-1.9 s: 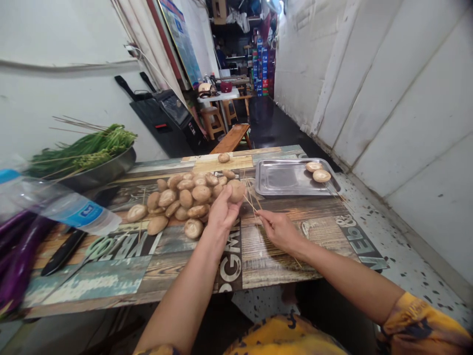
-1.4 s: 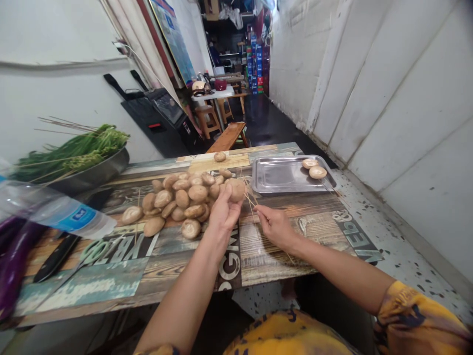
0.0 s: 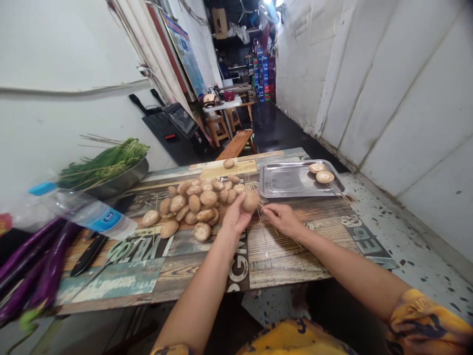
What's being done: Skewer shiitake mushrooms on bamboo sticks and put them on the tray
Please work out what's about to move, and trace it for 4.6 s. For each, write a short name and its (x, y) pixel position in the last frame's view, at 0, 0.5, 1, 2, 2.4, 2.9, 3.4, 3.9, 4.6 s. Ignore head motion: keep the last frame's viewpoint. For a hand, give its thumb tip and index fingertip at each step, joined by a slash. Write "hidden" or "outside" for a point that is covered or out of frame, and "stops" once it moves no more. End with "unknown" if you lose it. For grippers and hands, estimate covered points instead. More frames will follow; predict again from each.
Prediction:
large shiitake mushroom: (251, 200) (249, 200) (261, 197) (253, 210) (251, 215) stops
bamboo skewer: (264, 208) (263, 207) (267, 203) (258, 213) (256, 218) stops
right hand: (264, 210)/(261, 218) (268, 214)/(265, 221) (270, 204)/(267, 212) (266, 216)/(263, 226) (265, 221)/(262, 230) (265, 222)/(262, 231) (266, 223)/(262, 233) (265, 225)/(262, 235) (262, 228)/(263, 238)

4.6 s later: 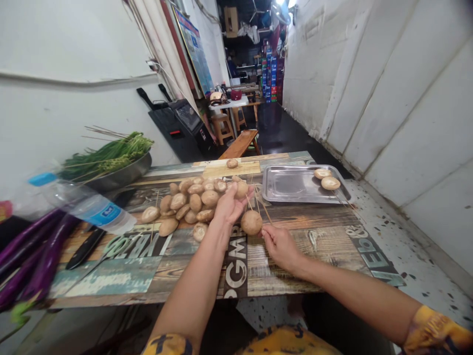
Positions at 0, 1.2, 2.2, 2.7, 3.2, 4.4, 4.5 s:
large shiitake mushroom: (251, 222) (255, 217) (260, 200) (266, 192) (265, 195) (251, 203) (248, 200)
small shiitake mushroom: (241, 188) (243, 188) (250, 186) (252, 179) (252, 179) (242, 188) (238, 187)
bamboo skewer: (258, 223) (264, 223) (273, 212) (275, 208) (274, 227) (264, 219) (266, 214)
left hand: (236, 184)/(241, 183) (239, 183)/(244, 182) (236, 179)/(252, 177) (256, 187)/(256, 175) (254, 186)/(259, 179) (245, 186)/(250, 188) (239, 185)/(247, 186)
right hand: (264, 232)/(263, 243) (266, 227)/(265, 238) (272, 208)/(269, 215) (270, 208)/(269, 214) (264, 210)/(260, 217) (280, 216)/(280, 218) (281, 215)/(281, 219)

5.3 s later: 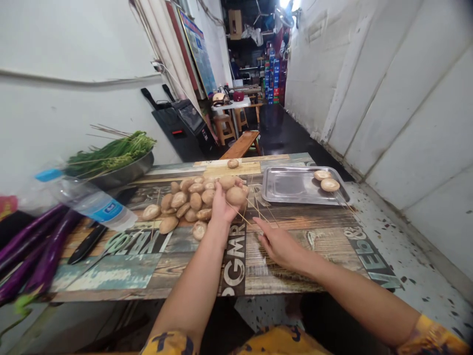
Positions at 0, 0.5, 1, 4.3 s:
bamboo skewer: (251, 225) (249, 215) stops

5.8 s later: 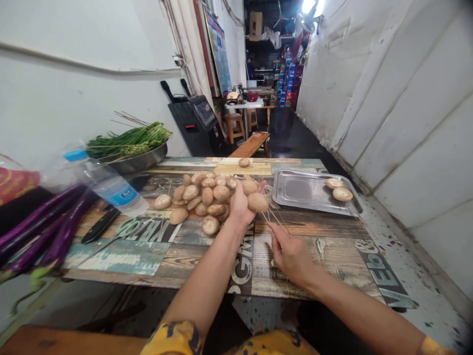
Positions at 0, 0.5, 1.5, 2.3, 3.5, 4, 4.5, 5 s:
large shiitake mushroom: (258, 202) (257, 203) (259, 201) (271, 188) (261, 206) stops
small shiitake mushroom: (250, 186) (249, 187) (249, 187) (256, 173) (254, 188) (255, 190) (254, 188) (249, 185)
bamboo skewer: (272, 214) (273, 213) (276, 210) (279, 221) (277, 216) (281, 215) (279, 213) (275, 207)
bamboo skewer: (266, 219) (266, 218) (267, 216) (280, 223) (269, 221) stops
left hand: (238, 179)/(253, 179) (236, 181)/(254, 181) (238, 180)/(255, 181) (249, 176)/(250, 171) (246, 176)/(259, 178) (244, 181)/(258, 182) (242, 178)/(257, 179) (235, 175)/(255, 177)
right hand: (275, 236)/(269, 224) (274, 237)/(266, 222) (272, 231)/(264, 219) (292, 206)/(285, 211) (272, 226)/(266, 235) (276, 230)/(269, 229) (273, 225)/(269, 231) (278, 235)/(270, 242)

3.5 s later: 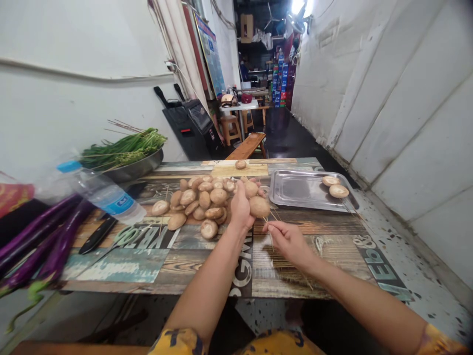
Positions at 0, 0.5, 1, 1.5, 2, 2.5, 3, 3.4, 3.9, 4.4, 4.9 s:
large shiitake mushroom: (259, 207) (262, 207) (261, 207) (258, 207) (267, 207) (277, 193) (263, 193) (300, 180) (321, 186) stops
small shiitake mushroom: (251, 189) (252, 191) (250, 190) (246, 188) (256, 188) (265, 177) (248, 183) (291, 173) (311, 179) stops
bamboo skewer: (273, 216) (277, 215) (274, 214) (270, 210) (278, 217) (289, 228) (275, 213) (311, 197) (341, 204) stops
bamboo skewer: (266, 222) (268, 221) (268, 220) (267, 223) (273, 222) (286, 229) (272, 214) (307, 197) (333, 205) stops
left hand: (241, 178)/(255, 179) (241, 182)/(254, 183) (238, 179)/(253, 180) (230, 178)/(250, 178) (245, 181)/(262, 176) (263, 185)/(260, 182) (265, 189)/(258, 185) (265, 199)/(263, 194) (255, 198)/(256, 193) (249, 199)/(249, 196) (243, 206)/(244, 199)
right hand: (269, 226)/(265, 235) (274, 230)/(267, 229) (271, 225)/(268, 231) (275, 235)/(268, 242) (276, 223)/(272, 230) (286, 203)/(285, 215) (276, 221)/(277, 209) (310, 200)/(312, 199) (286, 209)/(290, 211) (289, 226)/(288, 225) (291, 217)/(287, 218)

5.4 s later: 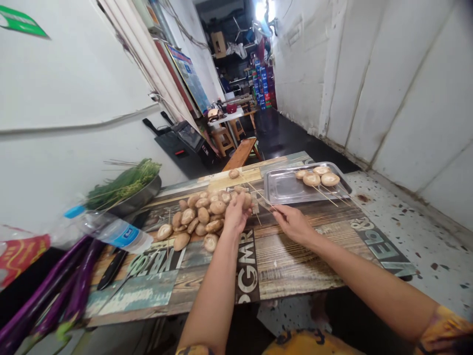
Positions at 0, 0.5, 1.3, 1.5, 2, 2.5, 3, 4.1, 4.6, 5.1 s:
brown shiitake mushroom: (246, 199) (247, 200) (238, 193) (238, 194) (238, 194) (239, 195) (243, 196) (253, 199) (256, 196) (259, 194)
bamboo skewer: (263, 199) (261, 208) (260, 209) (260, 208) (261, 209) (261, 209) (263, 209) (265, 211) (268, 206) (270, 204)
left hand: (245, 193)/(247, 196) (248, 194)/(249, 195) (232, 193)/(237, 194) (233, 193)/(237, 192) (231, 192)/(237, 190) (233, 192)/(237, 190) (238, 194)/(240, 191) (249, 194)/(251, 192) (248, 192)/(255, 190) (243, 192)/(242, 189)
right hand: (275, 213)/(267, 212) (271, 223)/(264, 218) (273, 221)/(264, 216) (273, 221)/(265, 216) (273, 222)/(265, 217) (273, 222)/(265, 217) (274, 221)/(265, 216) (272, 220)/(263, 214) (274, 213)/(267, 209) (277, 211)/(269, 208)

